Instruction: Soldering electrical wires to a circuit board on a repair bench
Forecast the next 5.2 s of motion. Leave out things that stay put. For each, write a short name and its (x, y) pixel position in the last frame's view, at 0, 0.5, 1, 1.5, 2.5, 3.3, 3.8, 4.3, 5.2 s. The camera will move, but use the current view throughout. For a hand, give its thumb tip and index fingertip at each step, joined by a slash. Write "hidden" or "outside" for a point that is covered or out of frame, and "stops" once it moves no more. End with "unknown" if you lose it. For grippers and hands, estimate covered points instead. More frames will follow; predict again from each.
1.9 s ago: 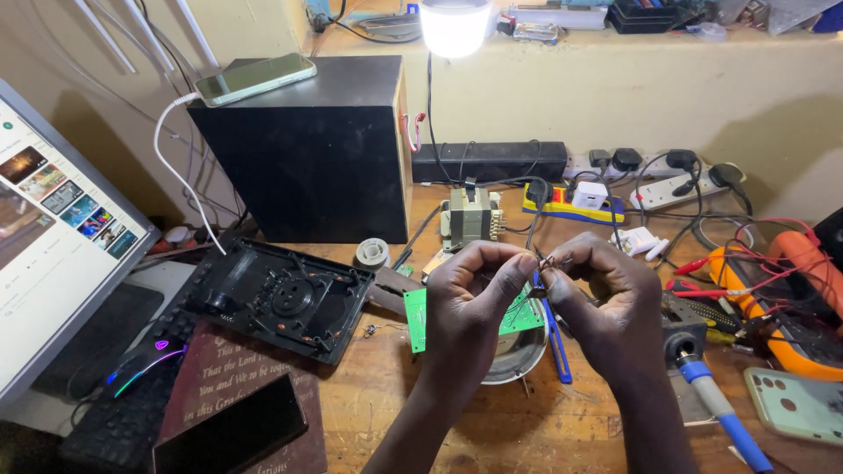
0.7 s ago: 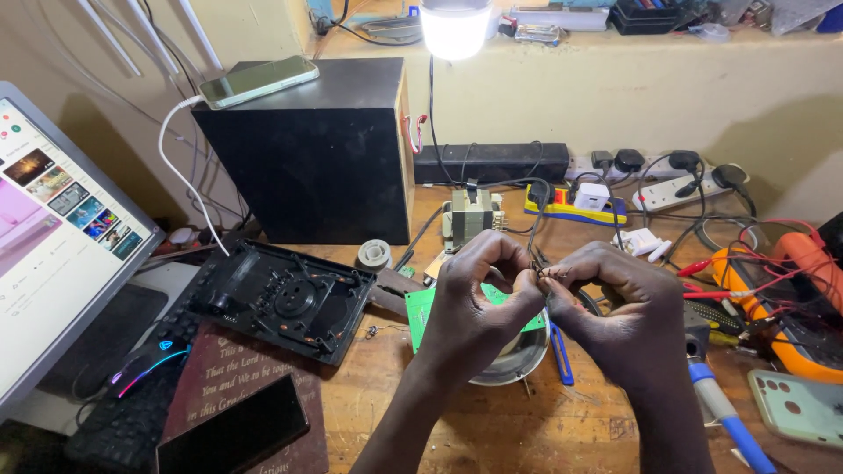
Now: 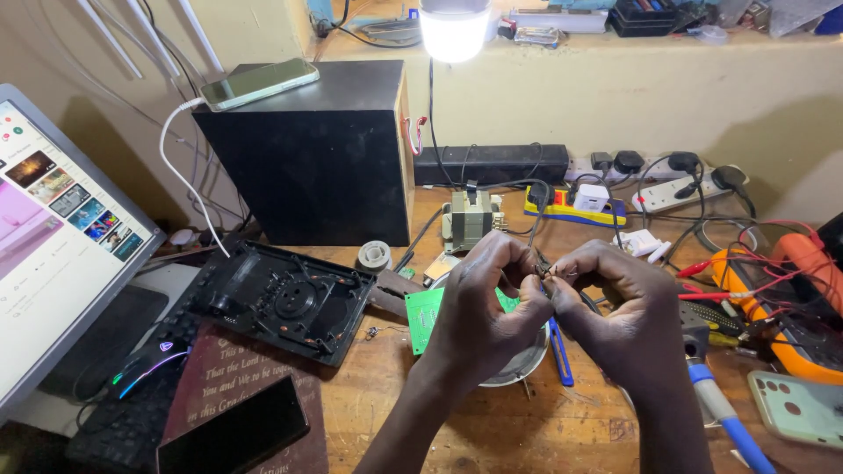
tangled bundle of thin solder wire: (545, 276) (552, 283) (561, 278) (560, 279) (551, 260) (553, 266) (560, 272) (571, 279) (564, 275)
left hand: (531, 287)/(525, 288) (538, 293)/(533, 294) (548, 292)/(546, 295) (548, 291)/(543, 295) (544, 267)/(546, 254) (547, 272)/(544, 272) (554, 277)/(551, 277) (558, 285)/(556, 286) (552, 281)/(554, 282)
right hand: (557, 284)/(560, 286) (558, 294)/(565, 297) (565, 286)/(569, 293) (572, 284)/(563, 284) (561, 270)/(549, 256) (559, 272)/(555, 279) (565, 275)/(564, 280) (578, 287)/(577, 293) (572, 281)/(574, 283)

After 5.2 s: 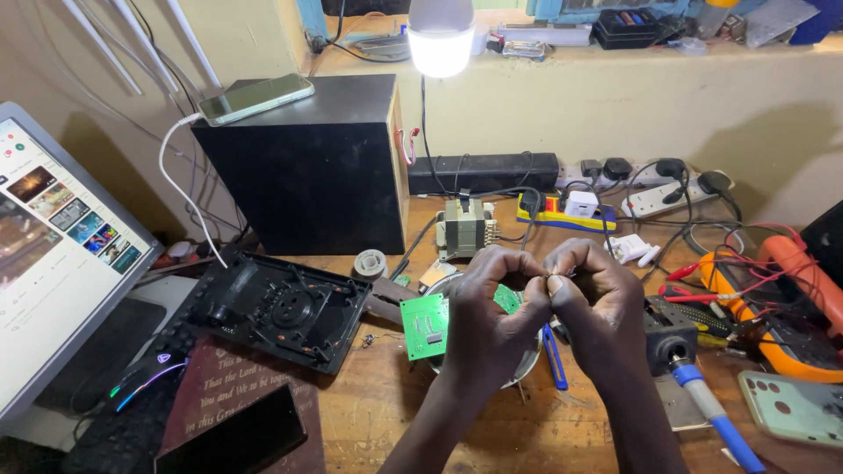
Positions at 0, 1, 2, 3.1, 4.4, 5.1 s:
tangled bundle of thin solder wire: (548, 278) (540, 265) (527, 269) (537, 280) (548, 285) (544, 294)
left hand: (536, 284)/(538, 285) (532, 274)/(539, 262) (515, 275)/(518, 265) (518, 294)/(517, 289) (519, 278)/(529, 282) (523, 301)/(528, 297)
right hand: (556, 283)/(558, 285) (545, 272)/(541, 276) (529, 278)/(521, 261) (534, 284)/(535, 298) (542, 299)/(526, 310) (538, 311)/(527, 326)

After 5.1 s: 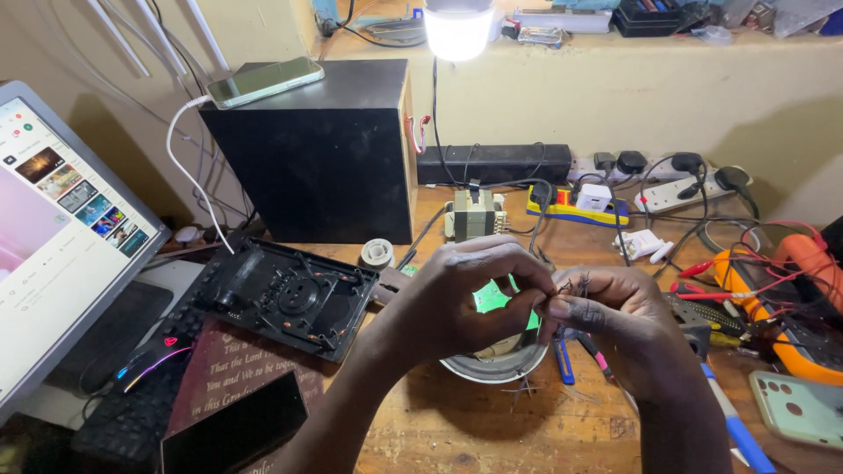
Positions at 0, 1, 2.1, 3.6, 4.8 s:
tangled bundle of thin solder wire: (564, 290) (569, 293) (549, 276) (559, 273) (559, 284)
left hand: (542, 296)/(548, 293) (509, 282)/(542, 264) (520, 280)/(518, 279) (548, 286)/(550, 280) (538, 268)/(539, 270)
right hand: (556, 307)/(543, 322) (563, 308)/(559, 328) (540, 288)/(549, 306) (555, 297)/(554, 296) (570, 295)/(567, 295)

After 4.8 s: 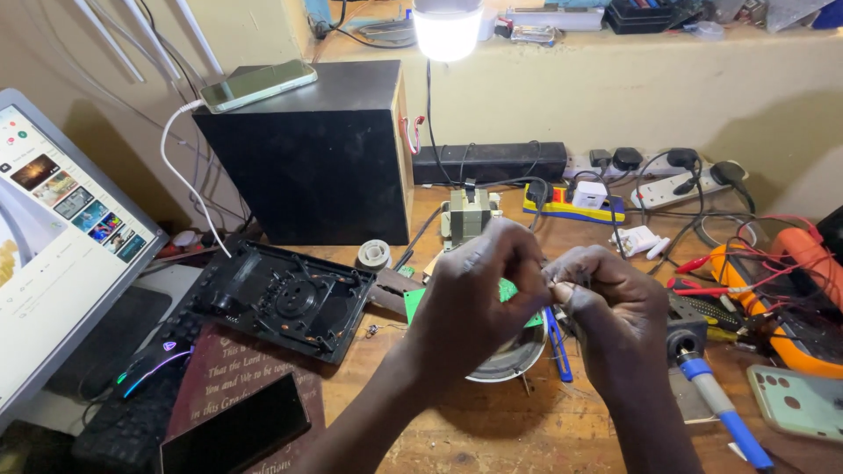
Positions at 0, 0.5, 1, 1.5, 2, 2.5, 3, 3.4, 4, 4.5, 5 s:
tangled bundle of thin solder wire: (551, 282) (557, 272) (549, 273) (549, 273) (555, 282) (563, 268) (558, 271) (555, 277) (568, 278) (572, 281) (563, 284)
left hand: (529, 266)/(529, 269) (538, 283)/(549, 268) (537, 280)/(530, 281) (535, 280)/(526, 282) (528, 279)/(530, 283) (553, 275)/(544, 275) (550, 287)/(535, 282) (549, 290)/(531, 284) (558, 292)/(539, 289) (564, 289)/(555, 283) (546, 291)/(537, 283)
right hand: (562, 293)/(559, 293) (547, 284)/(564, 300) (556, 288)/(554, 295) (555, 286)/(556, 283) (567, 285)/(569, 290) (564, 290)/(564, 282) (557, 293)/(561, 282) (556, 296)/(555, 286) (571, 292)/(571, 282) (572, 299)/(575, 289) (566, 293)/(561, 293)

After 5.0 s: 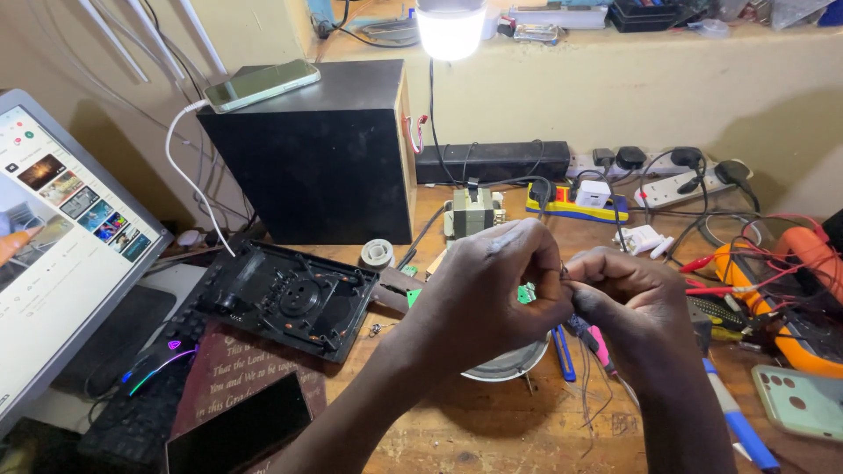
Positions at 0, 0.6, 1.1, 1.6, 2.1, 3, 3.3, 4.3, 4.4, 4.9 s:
tangled bundle of thin solder wire: (566, 282) (568, 271) (582, 268) (570, 267) (560, 277) (546, 290) (548, 288) (544, 278) stops
left hand: (550, 288)/(541, 280) (526, 265)/(535, 245) (556, 275)/(557, 264) (552, 268)/(553, 262) (539, 265)/(533, 271) (548, 284)/(543, 278) (533, 282)/(531, 276) (524, 274)/(529, 249) (532, 273)/(531, 251) (537, 279)/(524, 285)
right hand: (570, 291)/(564, 291) (566, 284)/(570, 283) (563, 283)/(567, 280) (559, 281)/(565, 284) (552, 285)/(557, 283) (553, 298)/(551, 296) (549, 291)/(547, 294) (553, 282)/(554, 281) (557, 279)/(559, 273) (561, 282)/(556, 258)

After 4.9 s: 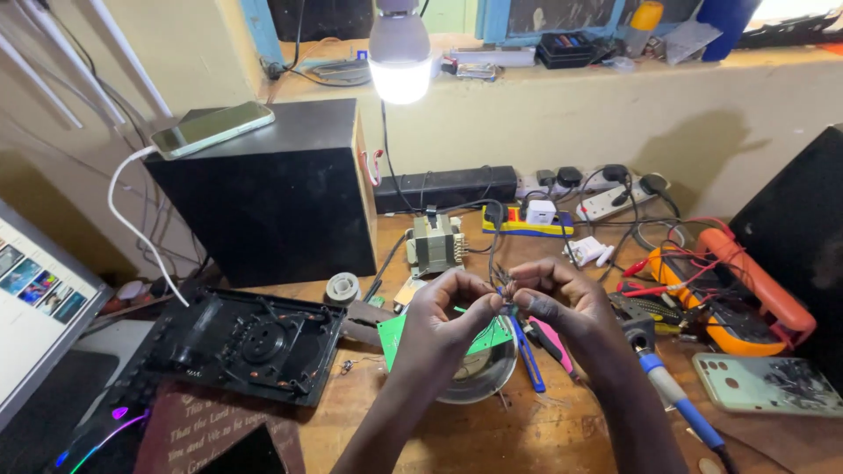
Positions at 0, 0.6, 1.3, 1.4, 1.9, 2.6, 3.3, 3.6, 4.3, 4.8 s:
tangled bundle of thin solder wire: (507, 300) (497, 329) (517, 340) (525, 340) (551, 351) (536, 409) stops
left hand: (500, 298)/(489, 305) (500, 309)/(506, 313) (514, 320)/(515, 328) (516, 323)/(519, 327) (378, 288)/(383, 281) (372, 290)/(404, 273) (402, 299)/(395, 280) (409, 329)/(399, 320) (402, 299)/(403, 304) (401, 302)/(402, 312)
right hand: (521, 297)/(514, 276) (534, 321)/(523, 329) (537, 326)/(537, 343) (542, 326)/(538, 337) (553, 342)/(549, 351) (557, 337)/(563, 323) (491, 363)/(493, 270) (495, 358)/(494, 272) (493, 366)/(493, 276) (491, 322)/(495, 304)

